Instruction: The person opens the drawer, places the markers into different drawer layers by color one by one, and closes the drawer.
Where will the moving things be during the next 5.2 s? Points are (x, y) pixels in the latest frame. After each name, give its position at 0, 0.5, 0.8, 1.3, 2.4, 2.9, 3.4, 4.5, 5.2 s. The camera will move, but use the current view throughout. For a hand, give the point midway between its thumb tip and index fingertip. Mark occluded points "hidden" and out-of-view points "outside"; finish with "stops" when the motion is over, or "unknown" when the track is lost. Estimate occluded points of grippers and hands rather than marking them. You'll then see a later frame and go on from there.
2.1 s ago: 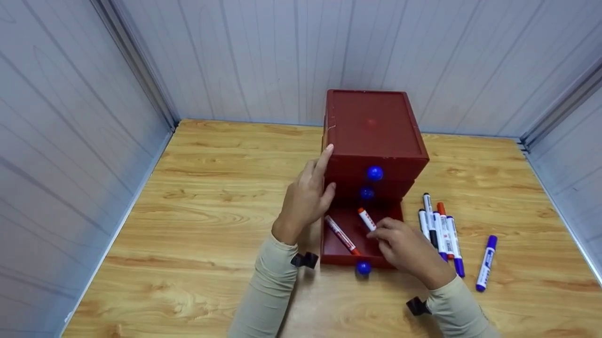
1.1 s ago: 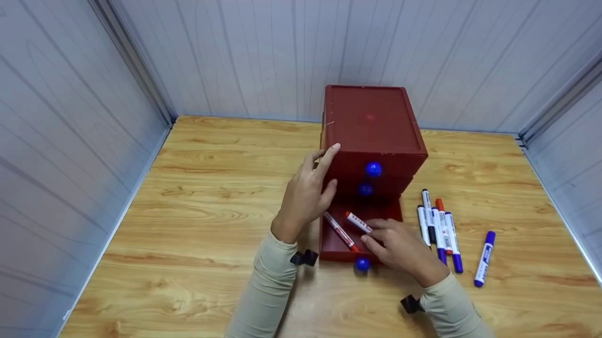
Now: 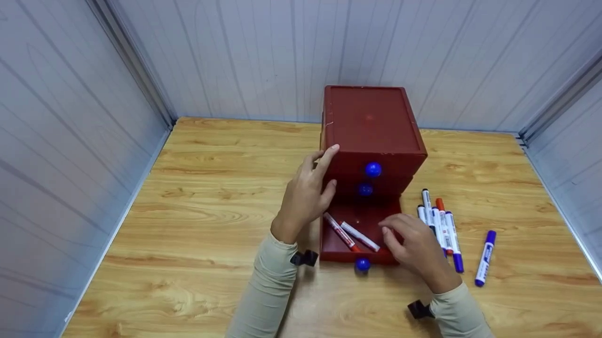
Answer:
right hand: (378, 227) (397, 226) (405, 225) (423, 225) (442, 225) (444, 229) (440, 229) (439, 225) (433, 220)

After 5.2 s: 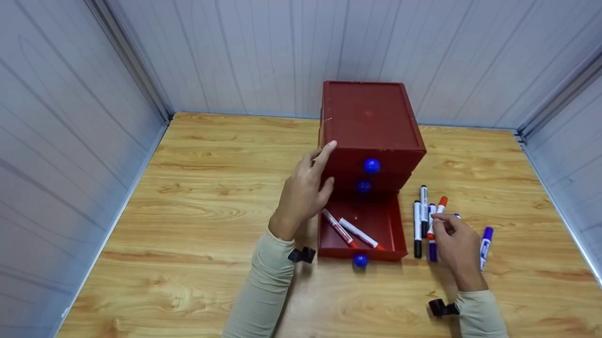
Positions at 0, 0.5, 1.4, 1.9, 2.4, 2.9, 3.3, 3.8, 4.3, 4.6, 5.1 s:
white marker with red cap: (437, 218) (430, 216) (413, 218) (401, 221) (392, 223) (379, 222) (376, 217) (372, 216) (370, 214) (362, 218) (369, 224)
right hand: (431, 217) (425, 216) (407, 219) (396, 221) (387, 225) (373, 223) (369, 216) (364, 214) (360, 214) (360, 220) (365, 229)

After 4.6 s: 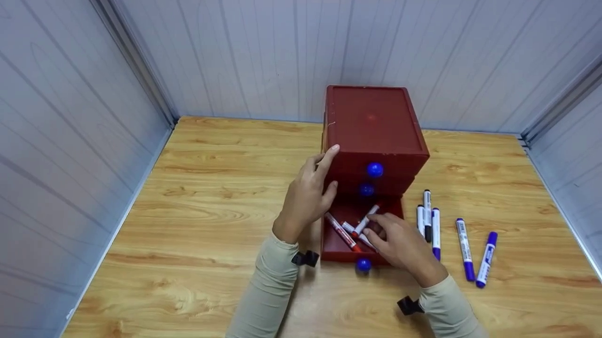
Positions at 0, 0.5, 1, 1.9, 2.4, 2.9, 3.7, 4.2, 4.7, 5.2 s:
dark red drawer with blue knob: (363, 257) (363, 257) (363, 257) (363, 257) (363, 257) (363, 257) (364, 258) (364, 257) (364, 254) (363, 243)
right hand: (363, 224) (368, 233) (374, 239) (371, 248) (366, 257) (364, 265) (357, 267) (355, 269) (355, 263) (354, 252)

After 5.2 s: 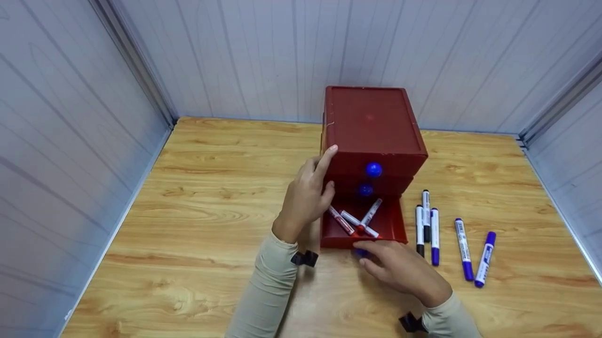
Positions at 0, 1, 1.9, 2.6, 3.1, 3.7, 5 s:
dark red drawer with blue knob: (362, 243) (363, 228) (362, 209) (361, 200) stops
right hand: (353, 251) (354, 236) (354, 217) (354, 218) (354, 213) (355, 201) (360, 201)

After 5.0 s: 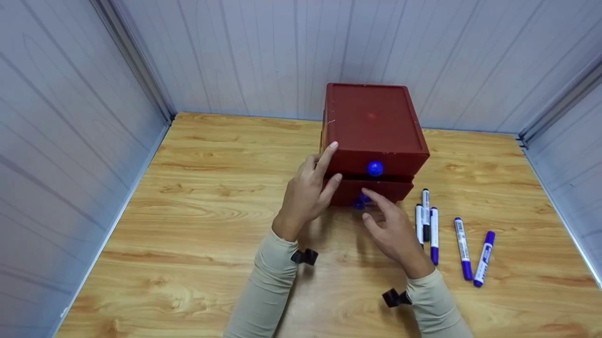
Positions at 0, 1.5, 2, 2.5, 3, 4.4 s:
dark red drawer with blue knob: (367, 192) (369, 219) (370, 221) (371, 229) (372, 241) (372, 250)
right hand: (360, 200) (363, 231) (364, 233) (364, 240) (364, 252) (374, 261)

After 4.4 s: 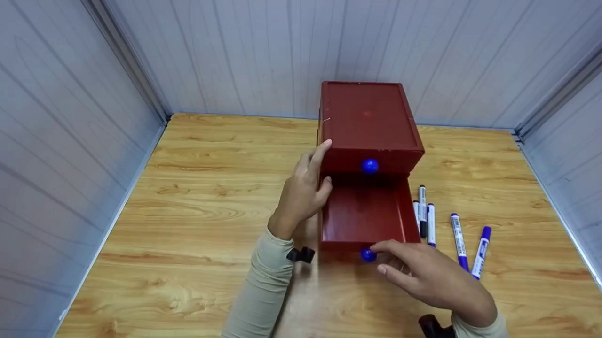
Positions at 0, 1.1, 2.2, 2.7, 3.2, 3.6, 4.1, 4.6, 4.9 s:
white marker with black cap: (416, 211) (416, 211) (416, 211) (417, 229) (420, 228) (423, 226) (425, 232) (429, 228) (433, 226)
right hand: (371, 258) (424, 215) (416, 216) (407, 217) (405, 224) (404, 225) (404, 226) (412, 219) (414, 218)

